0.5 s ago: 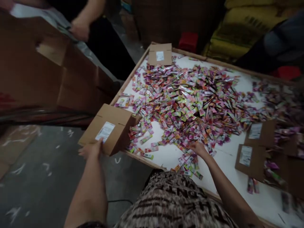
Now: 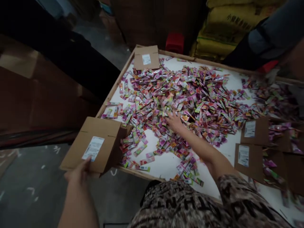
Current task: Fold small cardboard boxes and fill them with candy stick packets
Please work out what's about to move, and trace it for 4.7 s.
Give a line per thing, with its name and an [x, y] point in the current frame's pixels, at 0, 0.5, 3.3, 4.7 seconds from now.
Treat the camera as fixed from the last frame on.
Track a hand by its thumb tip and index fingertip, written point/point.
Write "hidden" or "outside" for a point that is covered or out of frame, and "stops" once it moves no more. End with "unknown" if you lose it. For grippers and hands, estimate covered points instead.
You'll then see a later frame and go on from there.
small cardboard box with white label: hidden [109, 145] [210, 198] [216, 199]
right hand: [170, 124]/[166, 118] [175, 125]/[171, 117] [234, 204]/[231, 209] [232, 206]/[230, 194]

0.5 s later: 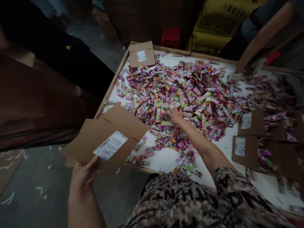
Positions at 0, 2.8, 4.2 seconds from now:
small cardboard box with white label: [107, 141] [205, 185] [211, 187]
left hand: [101, 154]/[93, 149] [198, 181]/[187, 157] [202, 183]/[194, 168]
right hand: [172, 120]/[168, 112] [227, 190]/[225, 194] [226, 192]/[225, 181]

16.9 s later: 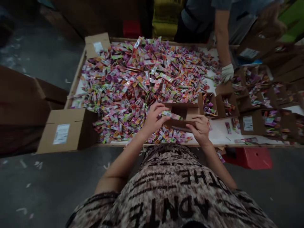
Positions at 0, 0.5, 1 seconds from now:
small cardboard box with white label: [181, 117] [187, 123] [164, 139]
left hand: [171, 117]/[169, 112] [174, 132]/[170, 111] [163, 126]/[164, 116]
right hand: [188, 125]/[189, 127] [186, 124]/[187, 129] [167, 126]/[170, 121]

